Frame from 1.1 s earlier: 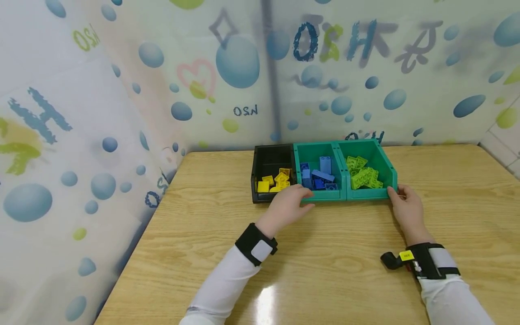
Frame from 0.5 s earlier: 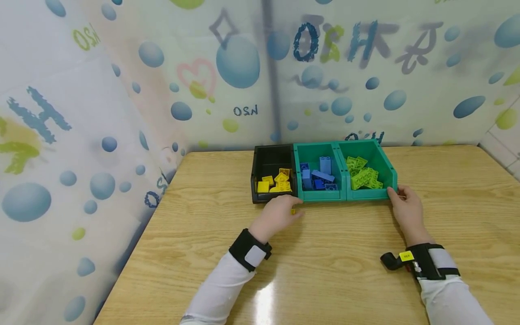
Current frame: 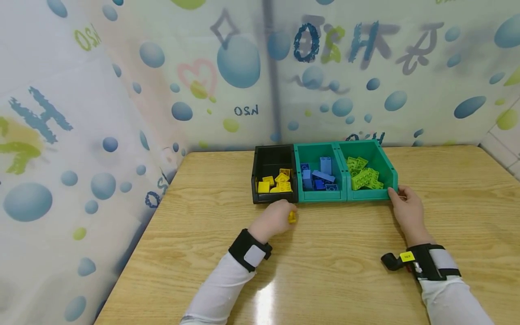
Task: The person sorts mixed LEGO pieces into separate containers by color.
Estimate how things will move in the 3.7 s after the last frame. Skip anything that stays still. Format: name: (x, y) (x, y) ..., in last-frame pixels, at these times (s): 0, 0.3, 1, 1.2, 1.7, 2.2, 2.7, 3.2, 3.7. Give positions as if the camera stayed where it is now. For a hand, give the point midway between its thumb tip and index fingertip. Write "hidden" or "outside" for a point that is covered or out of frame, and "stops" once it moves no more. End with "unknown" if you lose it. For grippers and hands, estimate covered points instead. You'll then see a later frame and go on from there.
yellow LEGO bricks: (292, 217) (293, 218) (293, 219) (287, 212) (278, 191) (276, 177) (279, 174) (284, 171) hidden
left hand: (291, 219) (289, 219) (290, 219) (287, 213) (277, 191) (274, 175) (275, 172) (275, 175) (277, 168)

